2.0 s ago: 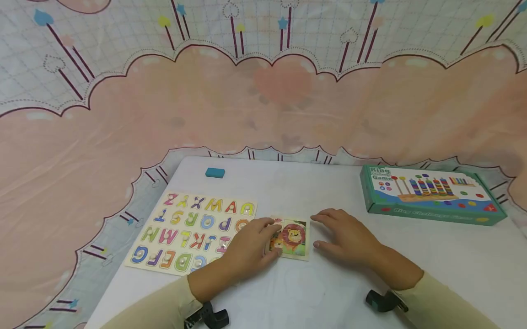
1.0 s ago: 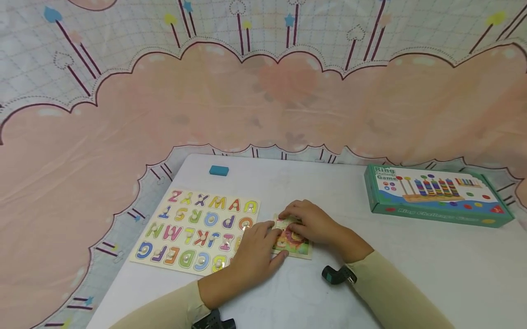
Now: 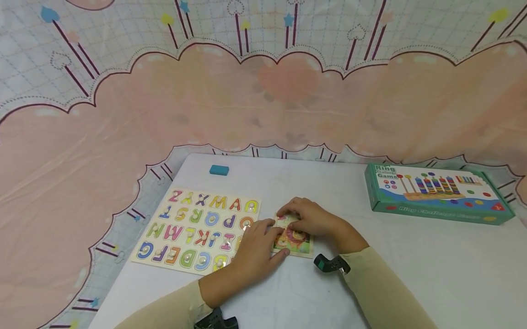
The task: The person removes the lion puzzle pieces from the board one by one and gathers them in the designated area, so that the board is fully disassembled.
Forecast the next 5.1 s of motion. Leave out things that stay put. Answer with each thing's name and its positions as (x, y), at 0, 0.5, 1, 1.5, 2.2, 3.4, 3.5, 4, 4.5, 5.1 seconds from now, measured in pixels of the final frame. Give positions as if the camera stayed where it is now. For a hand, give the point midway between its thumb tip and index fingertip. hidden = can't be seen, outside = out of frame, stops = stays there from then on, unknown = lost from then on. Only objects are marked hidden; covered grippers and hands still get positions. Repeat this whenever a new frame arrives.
wooden lion puzzle board: (293, 236) (294, 236) (294, 236) (294, 236) (301, 237) (312, 240) stops
cream jigsaw piece with pink mark: (282, 221) (282, 222) (282, 223) (285, 219) (333, 222) (342, 228) (342, 227) (342, 229) hidden hidden
left hand: (281, 239) (282, 241) (281, 241) (281, 240) (290, 242) (297, 244) (297, 244) (301, 244) stops
right hand: (278, 221) (278, 222) (277, 219) (279, 214) (324, 215) (330, 220) (330, 220) (327, 219) (306, 218) (300, 226)

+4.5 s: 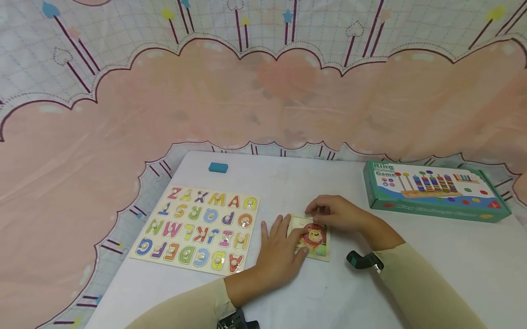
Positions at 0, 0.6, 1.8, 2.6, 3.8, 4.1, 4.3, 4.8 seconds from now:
cream jigsaw piece with red mane arc: (310, 225) (308, 222) (308, 222) (310, 221) (309, 220) (316, 215) (323, 216) (347, 219)
right hand: (304, 216) (298, 223) (299, 225) (302, 227) (298, 222) (307, 216) (315, 216) (336, 220)

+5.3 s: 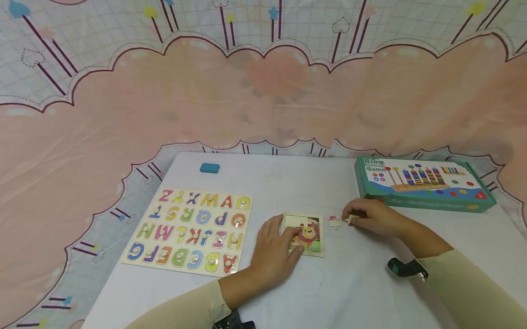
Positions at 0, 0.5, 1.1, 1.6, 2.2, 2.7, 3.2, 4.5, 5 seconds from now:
right hand: (341, 220) (340, 221) (337, 213) (330, 211) (313, 213) (304, 224) (305, 225) (305, 222) (310, 217)

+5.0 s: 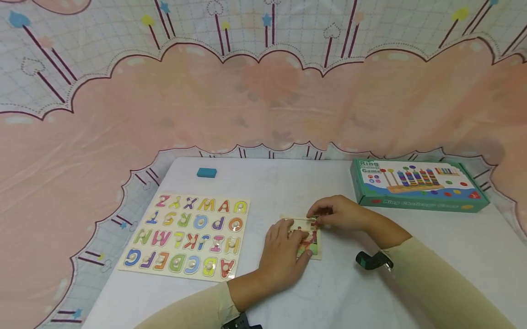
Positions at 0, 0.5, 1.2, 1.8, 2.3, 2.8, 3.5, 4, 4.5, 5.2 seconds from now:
jigsaw piece with dark corner and mane: (313, 222) (333, 224) (363, 227) (367, 228) stops
left hand: (303, 242) (304, 242) (304, 242) (304, 242) (304, 243) (303, 246) (288, 244) (285, 245) (284, 249) (283, 249)
right hand: (307, 219) (325, 221) (353, 223) (357, 223) (359, 222) (356, 220) (322, 220) (290, 224) (281, 232) (283, 232)

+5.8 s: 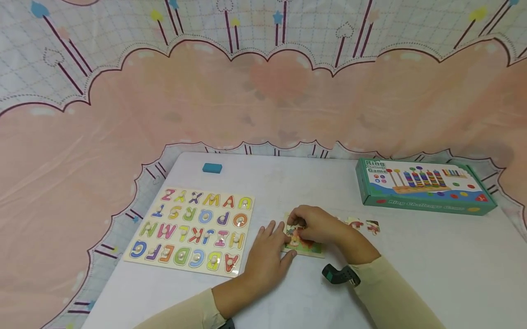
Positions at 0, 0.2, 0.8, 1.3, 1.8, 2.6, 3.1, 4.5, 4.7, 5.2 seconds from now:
green and orange jigsaw piece: (291, 230) (291, 230) (290, 230) (299, 225) (323, 230) (334, 235) (334, 237) hidden hidden hidden
left hand: (287, 246) (287, 246) (287, 247) (287, 246) (287, 246) (287, 247) (287, 247) (298, 247) stops
right hand: (287, 229) (287, 229) (286, 227) (295, 223) (318, 226) (326, 233) (328, 234) (297, 228) (298, 230) (299, 231)

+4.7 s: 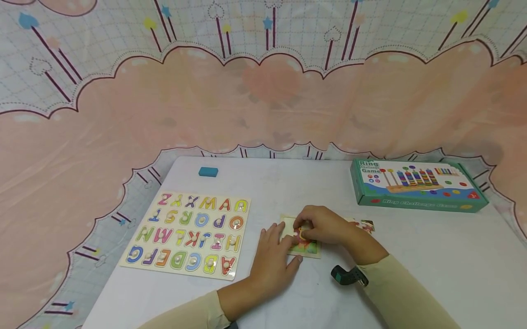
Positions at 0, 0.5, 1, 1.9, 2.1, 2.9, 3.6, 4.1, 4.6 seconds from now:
lion face jigsaw piece: (301, 234) (301, 234) (301, 233) (302, 230) (307, 227) (336, 234) (346, 240) stops
right hand: (293, 231) (295, 233) (295, 232) (297, 225) (301, 223) (330, 231) (340, 236) (339, 233) (326, 229)

